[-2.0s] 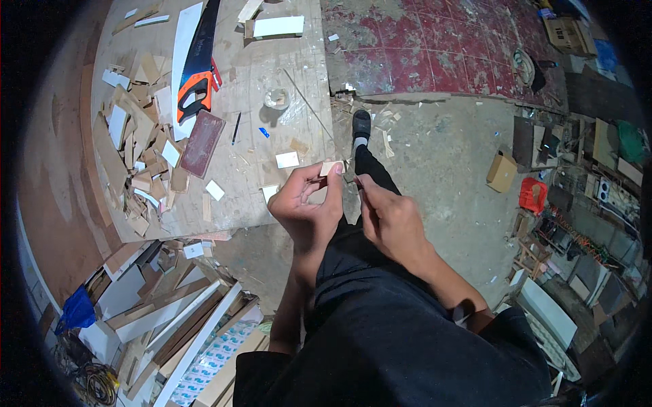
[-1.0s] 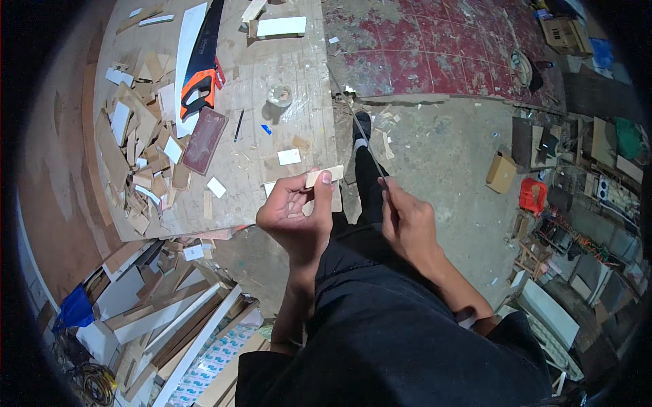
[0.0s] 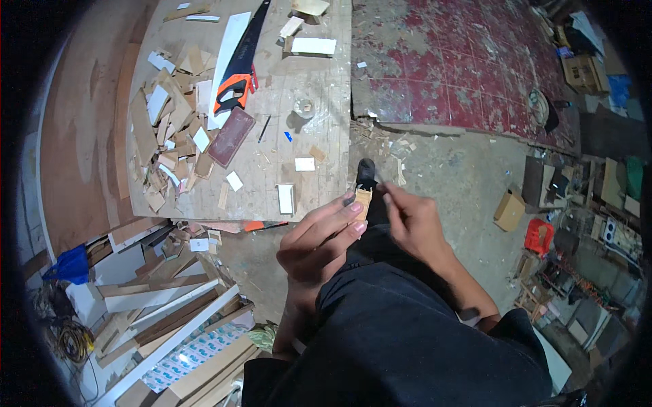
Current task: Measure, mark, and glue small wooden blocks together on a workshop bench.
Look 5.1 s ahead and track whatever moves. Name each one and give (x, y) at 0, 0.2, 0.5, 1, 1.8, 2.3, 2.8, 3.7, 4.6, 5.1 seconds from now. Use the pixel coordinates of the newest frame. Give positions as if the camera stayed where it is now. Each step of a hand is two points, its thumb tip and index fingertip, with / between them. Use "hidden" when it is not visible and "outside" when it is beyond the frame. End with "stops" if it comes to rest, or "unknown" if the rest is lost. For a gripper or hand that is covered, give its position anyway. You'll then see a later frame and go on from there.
small wooden block: (362, 205) (371, 201) (368, 196) (279, 211) (206, 226) (222, 247) (227, 222) (243, 206) (245, 206) (223, 224)
hacksaw blade with taped grip: (369, 153) (372, 103) (342, 90) (363, 127) (322, 169) (289, 141) (265, 152) stops
wooden glue spreader stick: (305, 107) (305, 107) (305, 107) (305, 107) (305, 107) (305, 107) (305, 107) (305, 107) (310, 105) (319, 103)
left hand: (357, 224)/(363, 223) (367, 223)/(372, 221) (366, 218)/(373, 211) (285, 230)/(279, 233) (207, 226)/(205, 206) (216, 236)/(211, 211) (230, 222)/(225, 203) (243, 215)/(233, 205) (257, 227)/(229, 185) (231, 252)/(206, 199)
right hand: (387, 205)/(384, 188) (392, 188)/(385, 181) (377, 177)/(376, 182) (346, 172)/(348, 183) (332, 196)/(339, 197) (308, 157)/(311, 150) (222, 306)/(200, 256) (257, 181)/(260, 186) (311, 116)/(315, 100) (324, 99)/(329, 97)

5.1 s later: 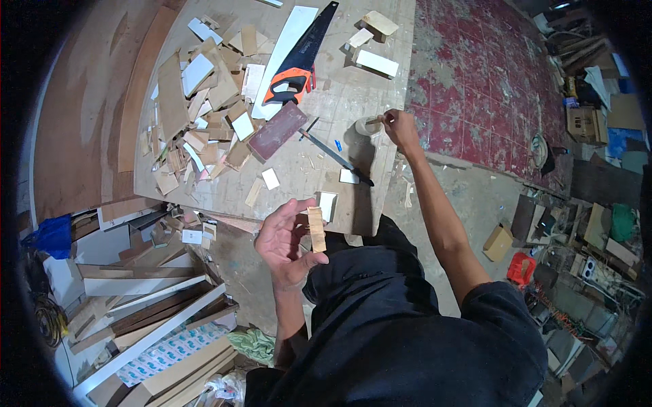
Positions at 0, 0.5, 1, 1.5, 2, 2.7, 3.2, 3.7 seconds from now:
small wooden block: (317, 229) (326, 196) (333, 208) (372, 262) (370, 262) (381, 252) (388, 258) (387, 272)
wooden glue spreader stick: (377, 120) (385, 120) (431, 164) (449, 256) (439, 258) (454, 280) (454, 279) (475, 256)
left hand: (328, 260)/(292, 197) (334, 221)/(314, 169) (340, 232)/(310, 175) (372, 298)/(348, 213) (371, 302)/(340, 207) (379, 286)/(361, 184) (384, 293)/(374, 188) (380, 307)/(371, 204)
right hand: (383, 118)/(387, 117) (393, 114)/(399, 116) (467, 168)/(454, 160) (498, 256)/(484, 228) (491, 259)/(479, 231) (512, 295)/(512, 289) (507, 281)/(507, 278) (518, 253)/(524, 237)

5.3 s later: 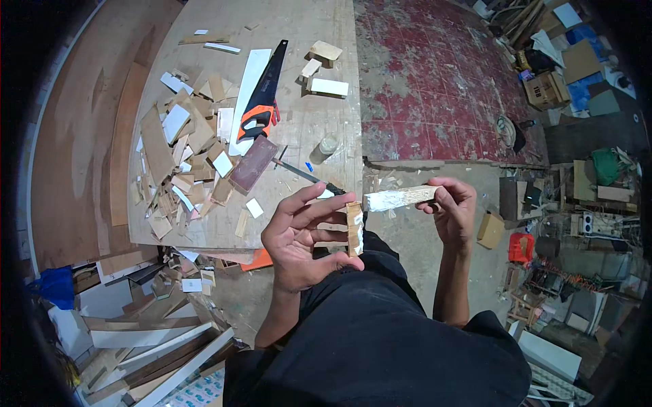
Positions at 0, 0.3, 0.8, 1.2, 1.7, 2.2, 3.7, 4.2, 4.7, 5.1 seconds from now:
small wooden block: (354, 229) (358, 223) (354, 221) (354, 232) (359, 249) (361, 245) (352, 223) (348, 212) (346, 208) (339, 206)
wooden glue spreader stick: hidden (404, 196) (404, 199) (416, 209) (401, 216) (404, 223) (395, 208) (401, 213) (389, 210) (387, 223)
left hand: (361, 258)/(321, 183) (362, 252)/(322, 179) (362, 250)/(320, 177) (360, 263)/(320, 188) (362, 277)/(330, 209) (366, 274)/(329, 206) (360, 257)/(318, 187) (356, 241)/(314, 176) (349, 239)/(308, 175) (342, 237)/(302, 173)

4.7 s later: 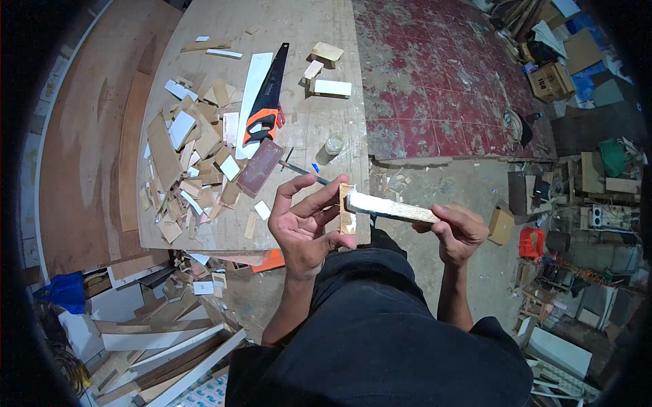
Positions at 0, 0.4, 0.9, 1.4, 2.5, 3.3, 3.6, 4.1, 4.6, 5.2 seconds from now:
small wooden block: (347, 209) (341, 206) (340, 200) (343, 198) (349, 216) (361, 228) (362, 226) (361, 220) (360, 222) (351, 216)
wooden glue spreader stick: (392, 209) (391, 222) (393, 222) (406, 218) (400, 207) (402, 205) (402, 199) (403, 194) (397, 200) (390, 210)
left hand: (351, 238)/(310, 177) (344, 236)/(304, 175) (347, 228)/(301, 170) (350, 228)/(303, 168) (356, 249)/(308, 185) (365, 273)/(324, 189) (366, 261)/(329, 191) (365, 255)/(327, 187) (364, 257)/(324, 188) (361, 250)/(314, 185)
right hand: (436, 224)/(435, 206) (430, 231)/(434, 215) (431, 228)/(434, 212) (440, 223)/(442, 207) (440, 213)/(439, 199) (441, 173)/(422, 195) (443, 170)/(424, 191) (443, 170)/(425, 191) (437, 173)/(419, 194) (426, 180)/(410, 204)

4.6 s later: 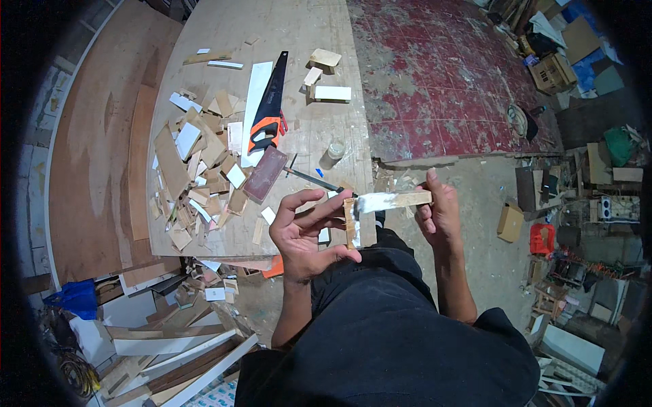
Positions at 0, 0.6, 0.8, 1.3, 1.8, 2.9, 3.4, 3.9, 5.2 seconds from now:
small wooden block: (352, 223) (343, 218) (342, 215) (343, 210) (333, 206) (325, 221) (326, 216) (315, 221) (322, 257)
wooden glue spreader stick: (394, 200) (387, 211) (386, 214) (382, 207) (383, 188) (357, 199) (365, 212) (368, 207) (339, 144)
left hand: (358, 257)/(317, 192) (355, 250)/(308, 189) (355, 246)/(307, 189) (354, 245)/(305, 183) (348, 233)/(302, 183) (336, 244)/(295, 199) (339, 240)/(295, 195) (329, 245)/(283, 200) (333, 260)/(311, 254)
right hand: (432, 171)/(415, 194) (422, 179)/(408, 203) (418, 179)/(405, 205) (412, 177)/(401, 201) (410, 167)/(402, 188) (381, 175)/(381, 198) (388, 185)/(385, 207) (394, 180)/(391, 204) (355, 172)/(359, 165)

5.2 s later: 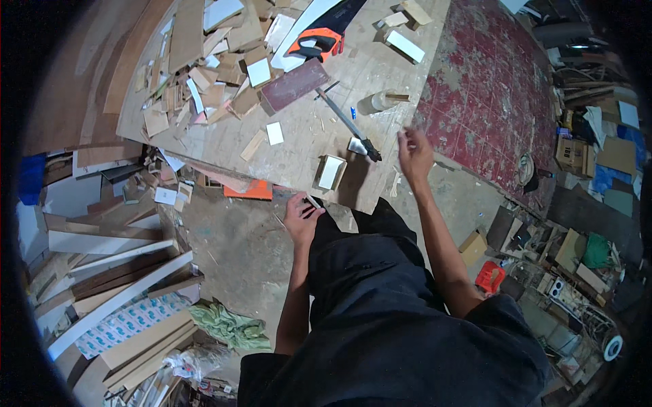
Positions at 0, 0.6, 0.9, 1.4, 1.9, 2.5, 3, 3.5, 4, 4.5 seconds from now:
small wooden block: (314, 202) (322, 192) stops
left hand: (324, 210)/(302, 193) (331, 199)/(300, 187) (334, 198)/(303, 184) (336, 195)/(307, 183) (333, 195)/(309, 185) (324, 192)/(303, 188) (323, 191)/(305, 189) (324, 190)/(311, 187) stops
right hand: (400, 134)/(406, 129) (360, 167)/(362, 159) (356, 164)/(359, 154) (357, 164)/(361, 159) (358, 166)/(362, 160) (336, 158)/(336, 151) (338, 161)/(336, 155) (333, 165)/(333, 154) stops

